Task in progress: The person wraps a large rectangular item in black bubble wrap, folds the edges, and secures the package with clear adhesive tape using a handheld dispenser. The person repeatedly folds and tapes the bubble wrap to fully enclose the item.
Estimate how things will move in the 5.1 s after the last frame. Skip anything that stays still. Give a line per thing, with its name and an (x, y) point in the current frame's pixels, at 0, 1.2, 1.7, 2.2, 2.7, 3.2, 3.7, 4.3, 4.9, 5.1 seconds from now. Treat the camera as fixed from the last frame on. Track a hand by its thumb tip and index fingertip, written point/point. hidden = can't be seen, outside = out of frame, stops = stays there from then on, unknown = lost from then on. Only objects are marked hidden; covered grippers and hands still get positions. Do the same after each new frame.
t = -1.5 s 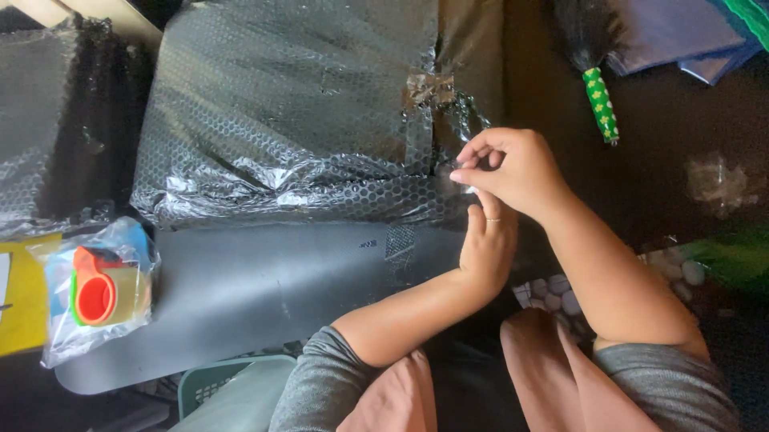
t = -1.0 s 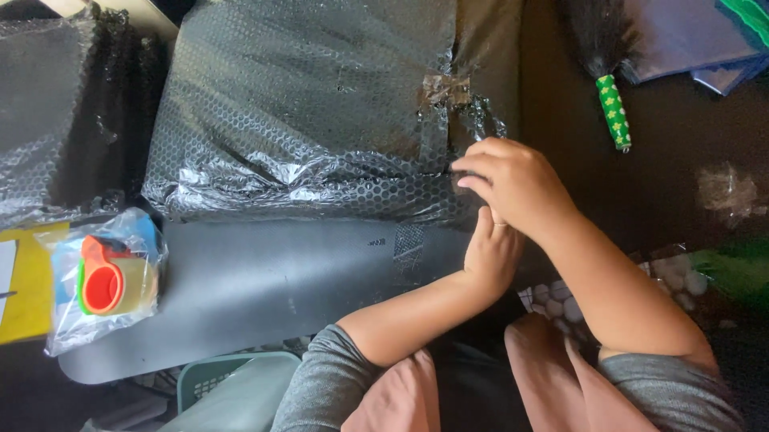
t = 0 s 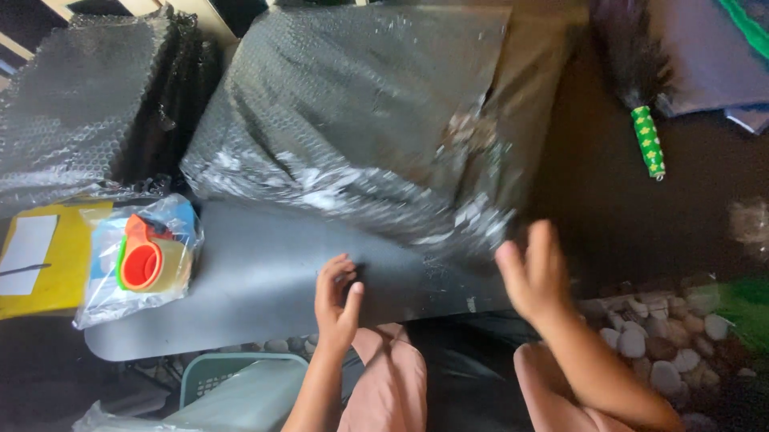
large package in black bubble wrap: (379, 120) (397, 139) (409, 141) (387, 140) (384, 144) (401, 155) (400, 156) (401, 150) (395, 151) (390, 151)
left hand: (356, 282)/(350, 265) (315, 301)/(273, 231) (327, 289)/(265, 247) (253, 256)/(216, 228) (276, 262)/(194, 227) (282, 268)/(273, 265) (302, 291)/(298, 294) (340, 330)/(348, 307) (360, 246)/(366, 232) (363, 237)/(367, 232)
right hand: (506, 248)/(526, 232) (538, 242)/(588, 261) (329, 379)/(300, 317) (539, 109)/(560, 65) (535, 172)/(565, 134) (375, 306)/(367, 278) (297, 280)/(296, 276) (310, 278)/(307, 283) (403, 236)/(398, 229) (409, 234)/(403, 218)

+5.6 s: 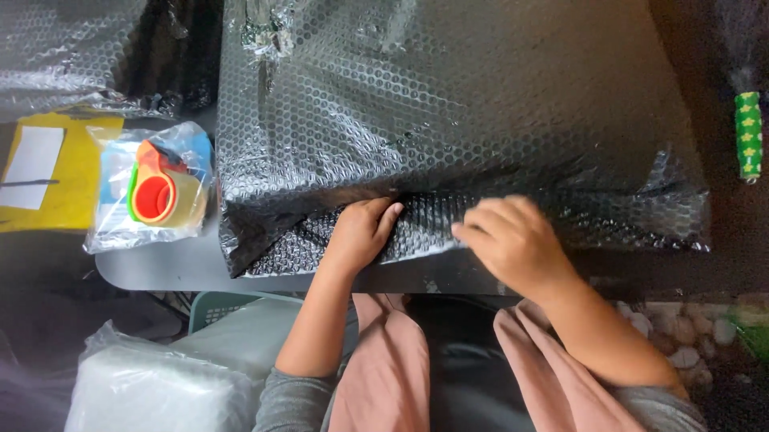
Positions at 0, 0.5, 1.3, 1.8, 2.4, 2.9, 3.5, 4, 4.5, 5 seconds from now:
large package in black bubble wrap: (451, 114) (456, 112) (456, 91) (456, 94) (439, 98) (453, 92) (461, 89) (456, 81) (455, 78) (468, 58)
strip of clear tape: hidden hidden hidden hidden (756, 311) (768, 309) (410, 140) (414, 143) (425, 138) (533, 112)
left hand: (401, 205)/(397, 207) (432, 194)/(428, 179) (434, 198)/(436, 193) (438, 203)/(428, 171) (434, 203)/(421, 178) (436, 201)/(429, 183) (433, 207)/(416, 205) (435, 207)/(417, 201) (390, 235)/(373, 227) (304, 228)/(293, 217)
right hand: (461, 232)/(460, 233) (457, 171)/(455, 170) (443, 196)/(443, 158) (542, 234)/(570, 200) outside/(755, 313) outside (415, 162)/(424, 167) (421, 175)/(427, 166) (420, 180)/(420, 154) (497, 122)/(494, 110)

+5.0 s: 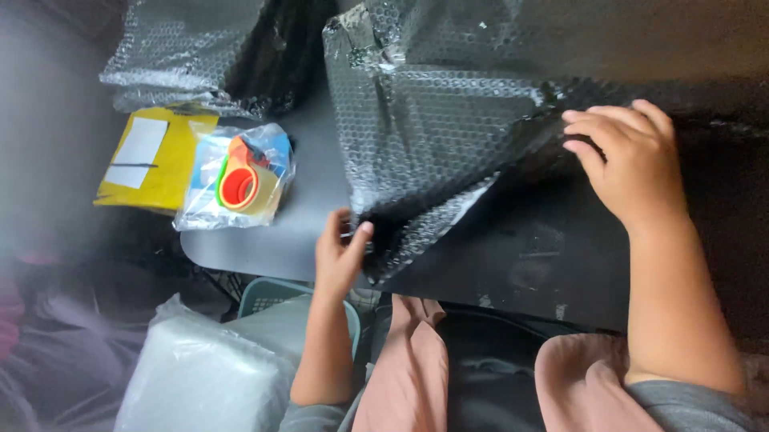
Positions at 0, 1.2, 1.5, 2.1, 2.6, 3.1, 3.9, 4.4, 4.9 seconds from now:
large package in black bubble wrap: (547, 78) (542, 89) (546, 89) (548, 86) (518, 94) (508, 94) (530, 84) (522, 81) (528, 78)
strip of clear tape: hidden hidden hidden hidden hidden outside (393, 209) (384, 190) (383, 194)
left hand: (368, 226)/(357, 216) (439, 273)/(444, 245) (430, 267)/(438, 245) (408, 230)/(400, 225) (372, 206)/(369, 202) stops
right hand: (570, 140)/(569, 129) (474, 278)/(479, 289) (436, 250)/(439, 258) (453, 221)/(460, 218) outside outside (402, 220)/(409, 219) (406, 190)/(404, 162) (394, 216)/(398, 180)

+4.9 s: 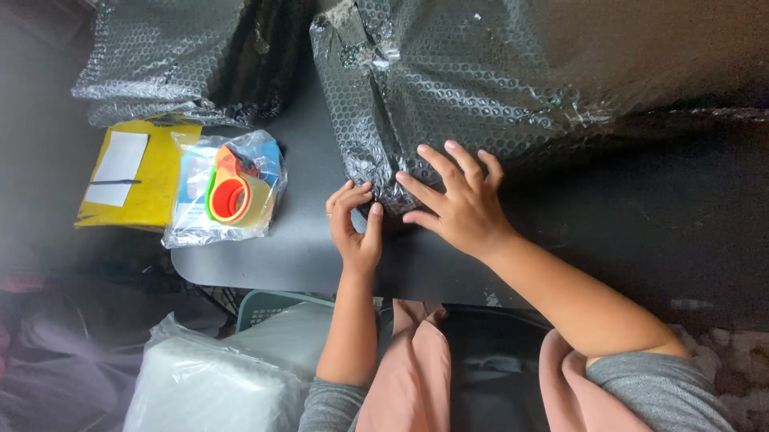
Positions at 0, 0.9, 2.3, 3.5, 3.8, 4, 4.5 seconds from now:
large package in black bubble wrap: (529, 66) (537, 52) (538, 93) (533, 91) (551, 91) (555, 92) (541, 97)
strip of clear tape: (394, 196) (425, 150) stops
left hand: (378, 202)/(371, 197) (402, 195)/(376, 163) (594, 306)/(591, 308) (694, 240)/(669, 236) (666, 266)/(669, 257) (666, 266)/(675, 250) (686, 325)/(678, 267)
right hand: (398, 216)/(400, 179) (746, 178)/outside (652, 308)/(657, 289) (643, 248)/(685, 261) (709, 253)/(734, 255) outside (767, 341)/outside

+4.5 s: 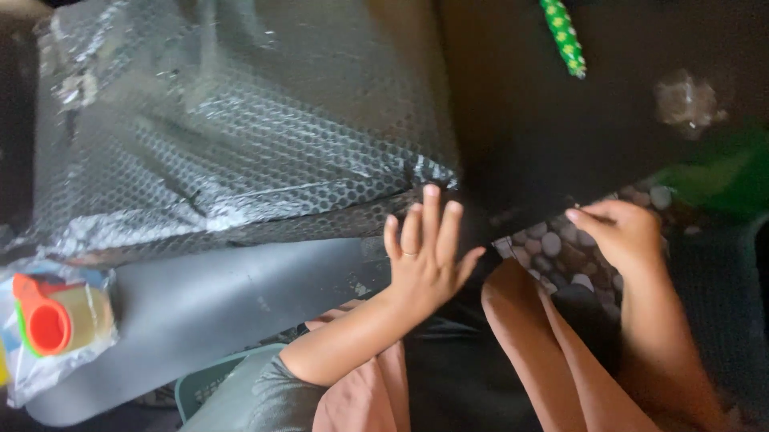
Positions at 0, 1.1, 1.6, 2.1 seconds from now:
large package in black bubble wrap: (246, 114) (228, 110) (228, 112) (263, 83)
strip of clear tape: (568, 209) (391, 186) (409, 195) (409, 195)
left hand: (482, 247)/(452, 205) (478, 250)/(465, 226) (281, 273)/(294, 283) (95, 277)/(55, 264)
right hand: (572, 213)/(579, 213) (390, 199)/(379, 192) (403, 216)/(394, 174) (494, 84)/outside

